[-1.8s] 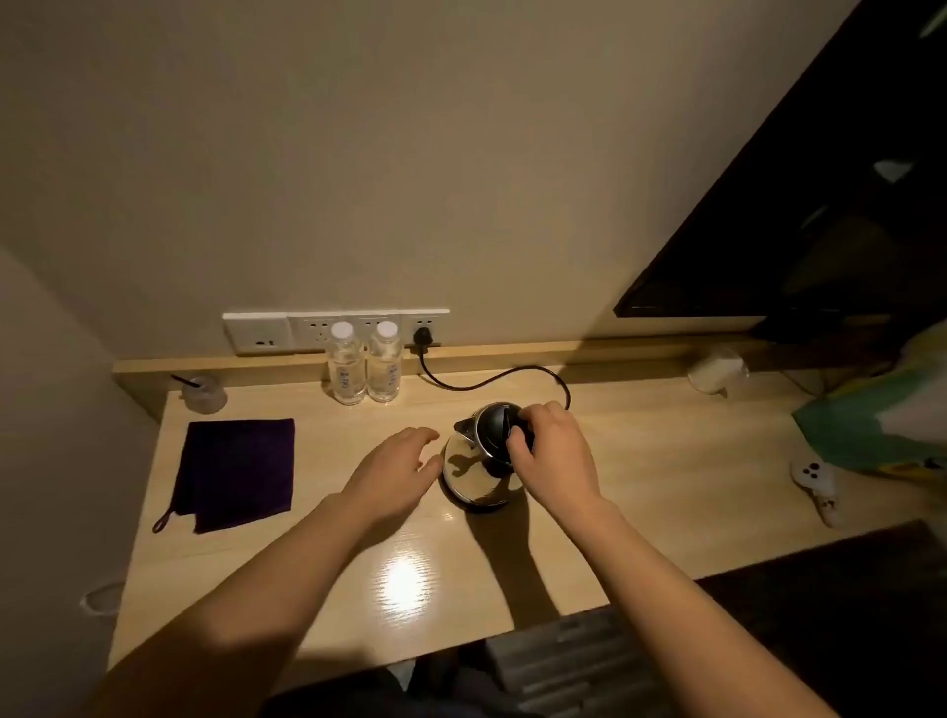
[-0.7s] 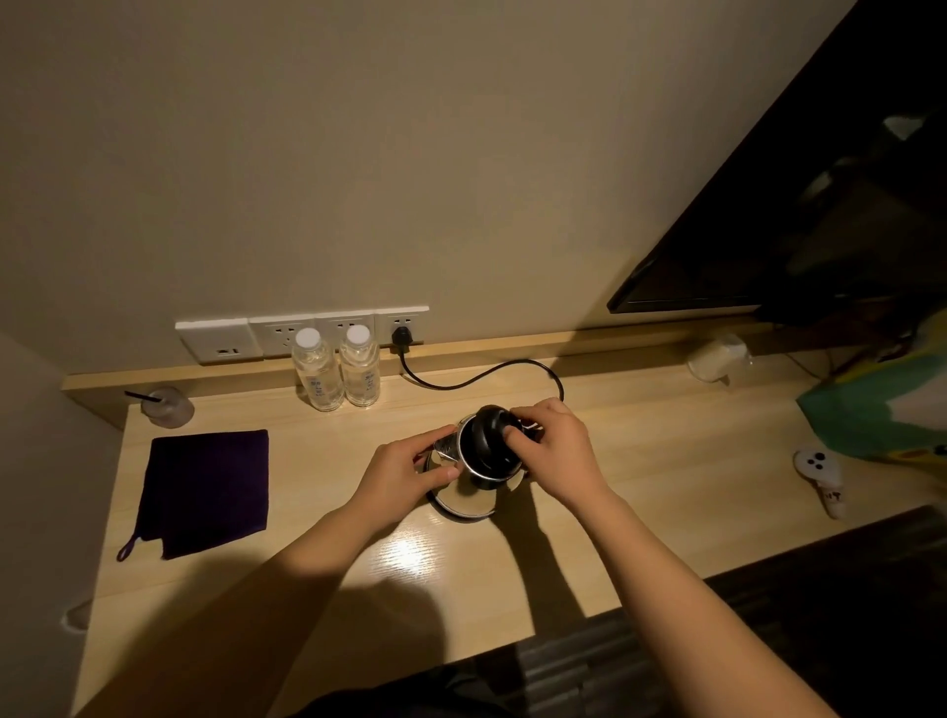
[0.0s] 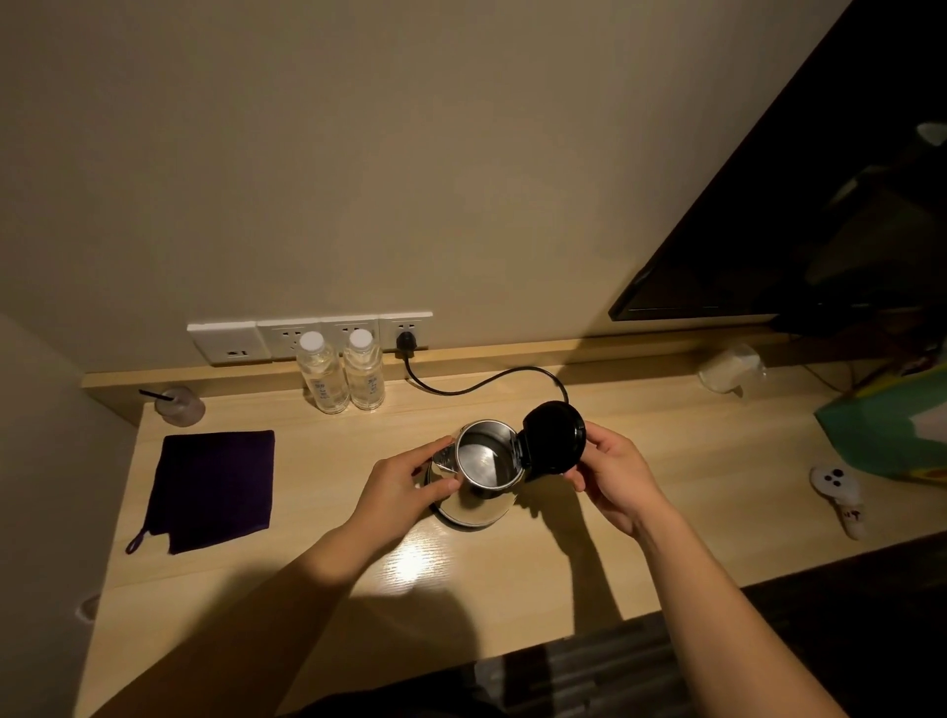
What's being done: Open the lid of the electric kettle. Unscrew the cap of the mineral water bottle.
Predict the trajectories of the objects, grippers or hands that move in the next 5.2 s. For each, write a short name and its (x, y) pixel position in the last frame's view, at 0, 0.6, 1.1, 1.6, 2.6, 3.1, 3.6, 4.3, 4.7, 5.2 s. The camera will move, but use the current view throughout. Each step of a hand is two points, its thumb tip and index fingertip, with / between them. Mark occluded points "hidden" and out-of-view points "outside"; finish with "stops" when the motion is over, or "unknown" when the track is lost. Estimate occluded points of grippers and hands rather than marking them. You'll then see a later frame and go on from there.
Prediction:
clear plastic water bottle: (323, 376) (323, 376) (313, 385) (290, 432) (304, 444) (305, 440) (316, 439) (342, 438) (338, 434) (352, 441)
white bottle cap: (311, 340) (311, 340) (302, 354) (269, 393) (288, 412) (279, 415) (229, 400) (240, 469) stops
left hand: (455, 487)/(450, 437) (308, 349)/(296, 307) (305, 365)/(301, 350) (270, 407)/(273, 380) (277, 423)/(300, 398) (297, 447)/(313, 374) (240, 421)/(235, 389) (243, 478)/(219, 437) (286, 499)/(252, 432) (349, 498)/(349, 428)
right hand: (566, 442)/(549, 426) (494, 345)/(484, 332) (337, 402)/(342, 385) (266, 465)/(279, 414) (268, 475)/(292, 425) (274, 479)/(299, 428) (276, 474)/(299, 422) (295, 469)/(321, 422) (290, 468)/(319, 420) (301, 480)/(331, 417)

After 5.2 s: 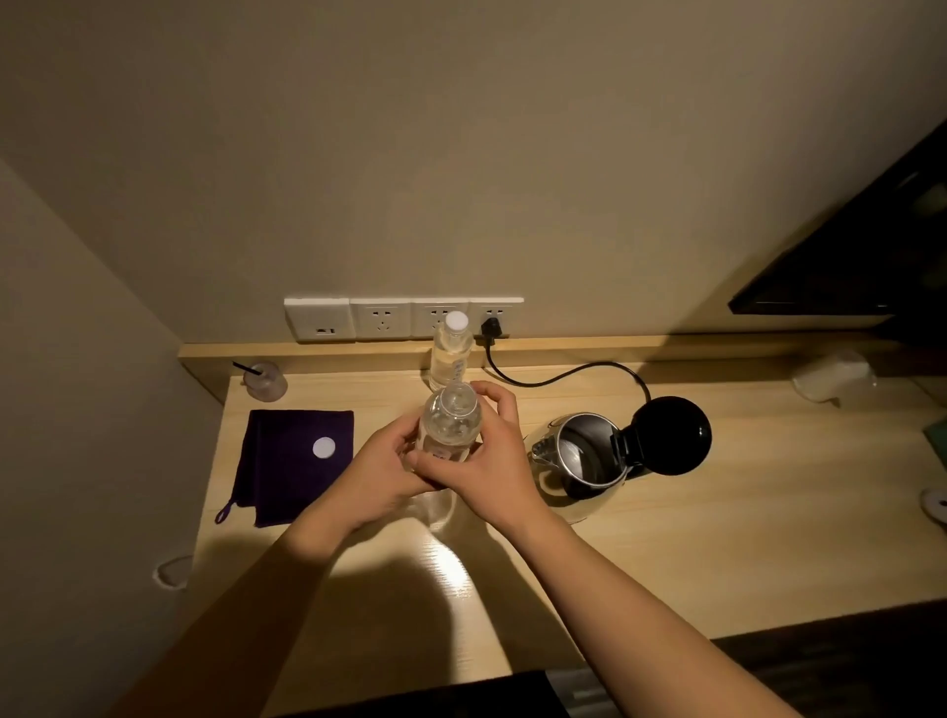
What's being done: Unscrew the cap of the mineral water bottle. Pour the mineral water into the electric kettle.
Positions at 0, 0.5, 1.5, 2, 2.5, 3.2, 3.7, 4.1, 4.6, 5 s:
clear plastic water bottle: (448, 426) (466, 448) (530, 496) (517, 502) (511, 504) (506, 506) (498, 504) stops
left hand: (451, 485)/(451, 412) (474, 499)/(477, 444) (559, 516)/(539, 490) (553, 509)/(525, 503) (549, 510)/(511, 507) (544, 511)/(510, 513) (539, 507)/(499, 509) stops
right hand: (410, 462)/(437, 399) (538, 552)/(564, 524) (550, 541)/(606, 509) stops

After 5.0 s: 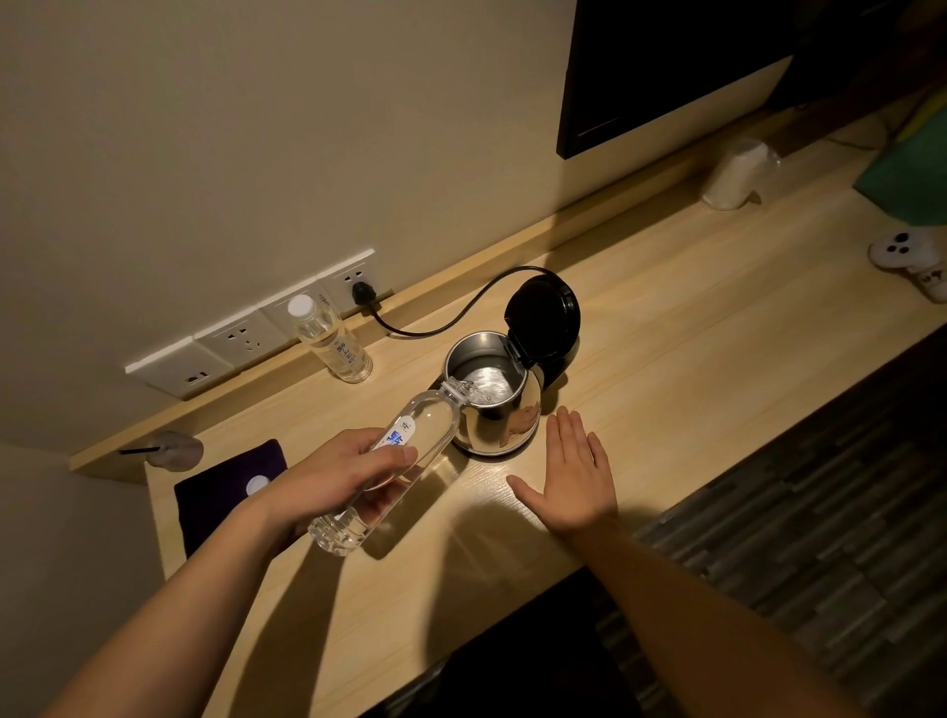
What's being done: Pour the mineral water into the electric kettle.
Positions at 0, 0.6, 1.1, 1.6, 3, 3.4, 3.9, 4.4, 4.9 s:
clear plastic water bottle: (388, 466) (385, 464) (383, 461) (381, 459) (374, 455) (371, 453) (369, 448) stops
left hand: (416, 453)/(409, 467) (414, 450)/(407, 466) (413, 450)/(405, 459) (413, 449)/(399, 460) (409, 441)/(395, 455) (406, 440)/(393, 456) (407, 434)/(391, 451) stops

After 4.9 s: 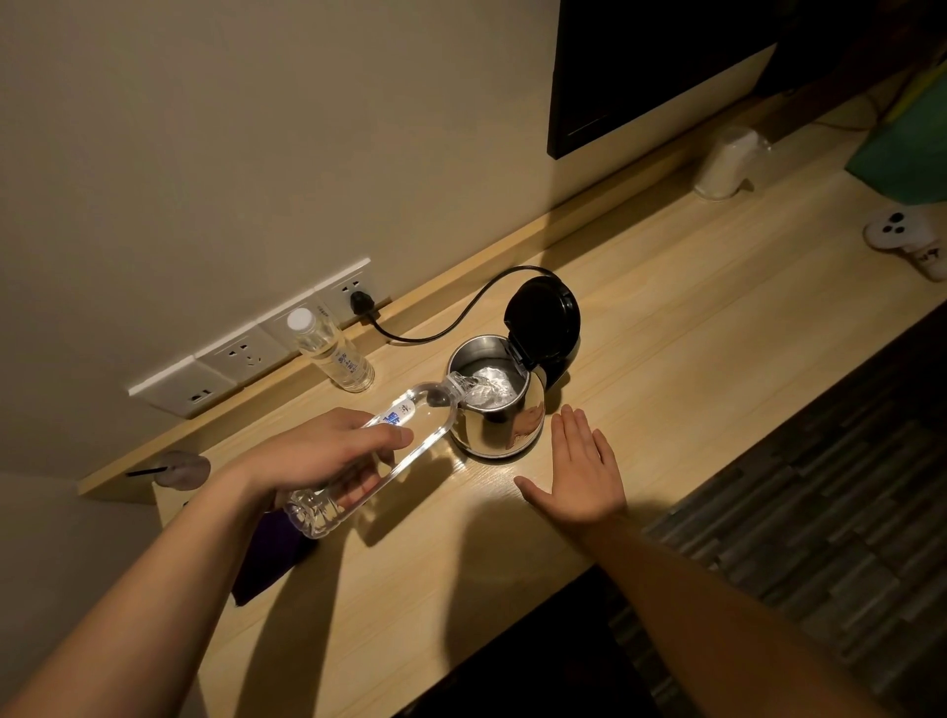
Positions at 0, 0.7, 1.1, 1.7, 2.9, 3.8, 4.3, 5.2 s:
clear plastic water bottle: (374, 456) (373, 451) (372, 450) (369, 445) (365, 429) (366, 399) (376, 375) (387, 422)
left hand: (412, 439)/(399, 461) (415, 433)/(392, 461) (411, 434)/(386, 459) (411, 430)/(379, 459) (415, 417)/(379, 443) (426, 399)/(364, 409) (433, 384)/(367, 374) (438, 408)/(404, 422)

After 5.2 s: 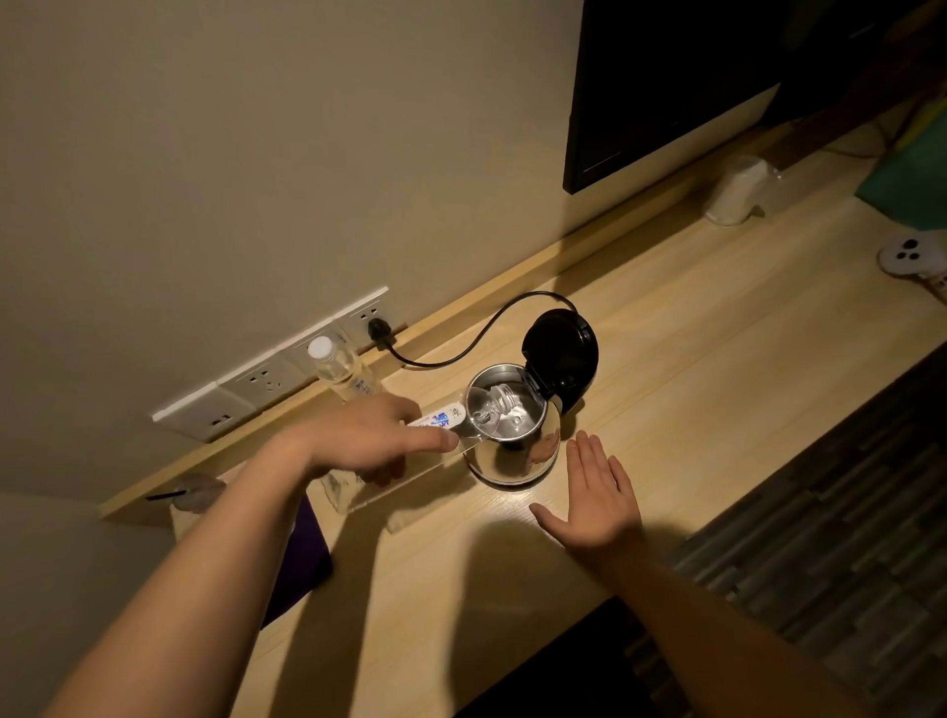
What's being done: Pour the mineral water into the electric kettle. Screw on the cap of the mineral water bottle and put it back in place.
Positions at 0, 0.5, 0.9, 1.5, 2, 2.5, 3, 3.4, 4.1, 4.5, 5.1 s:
clear plastic water bottle: (407, 452) (386, 488) (337, 533) (310, 525) (303, 530) (287, 549) (301, 552) (306, 557) (303, 555) (279, 559) (252, 437)
white bottle cap: (282, 526) (282, 526) (282, 526) (278, 526) (258, 517) (245, 492) (246, 472) (240, 470) (219, 483) (206, 492) (239, 379)
left hand: (458, 438)/(423, 451) (410, 502)/(408, 483) (370, 531)/(362, 502) (279, 528)/(250, 516) (268, 517)/(250, 515) (252, 502)/(234, 476) (227, 480)/(236, 446) (255, 462)/(250, 474) (244, 444)/(233, 501) (196, 445)/(228, 492) (325, 470)/(298, 434)
right hand: (535, 499)/(577, 446) (527, 495)/(551, 510) (336, 514)/(352, 451) (318, 507)/(314, 471) (298, 516)/(305, 475) (275, 536)/(266, 490) (268, 511)/(265, 487) (250, 540)/(272, 494) (244, 553)/(253, 504) (223, 556)/(228, 513) (218, 424)/(218, 374)

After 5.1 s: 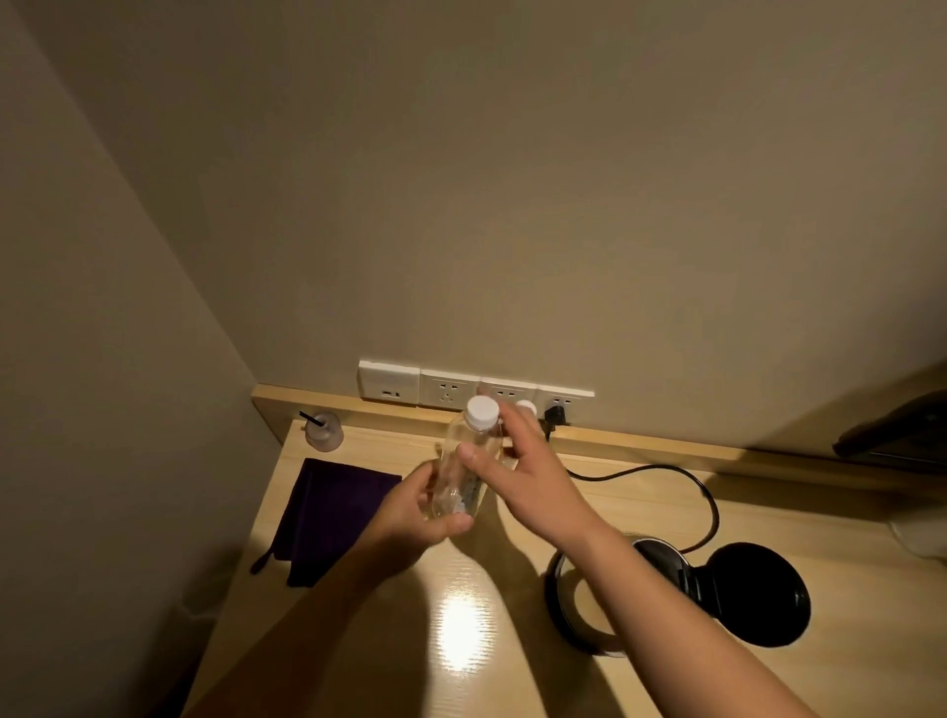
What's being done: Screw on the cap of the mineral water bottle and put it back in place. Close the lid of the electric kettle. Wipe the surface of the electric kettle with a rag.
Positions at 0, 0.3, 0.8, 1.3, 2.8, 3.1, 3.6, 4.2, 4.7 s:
steel electric kettle with black hinged lid: (651, 580) (651, 580) (651, 580) (651, 580) (629, 593) (628, 602) (622, 595) (655, 583) (655, 583)
clear plastic water bottle: (465, 465) (460, 445) (461, 440) stops
left hand: (471, 518)/(465, 468) (469, 489)/(465, 449) (461, 477)/(456, 441) (461, 478)/(447, 444) (627, 648)/(607, 541) (649, 573)/(624, 548) (652, 585)/(621, 549) (340, 536)/(341, 540) (320, 512)/(276, 506)
right hand: (461, 444)/(471, 395) (471, 411)/(476, 394) (469, 412)/(481, 407) (467, 403)/(478, 395) (701, 642)/(691, 528) (660, 636)/(648, 548) (660, 636)/(645, 537) (465, 533)/(471, 507) (387, 505)/(399, 521)

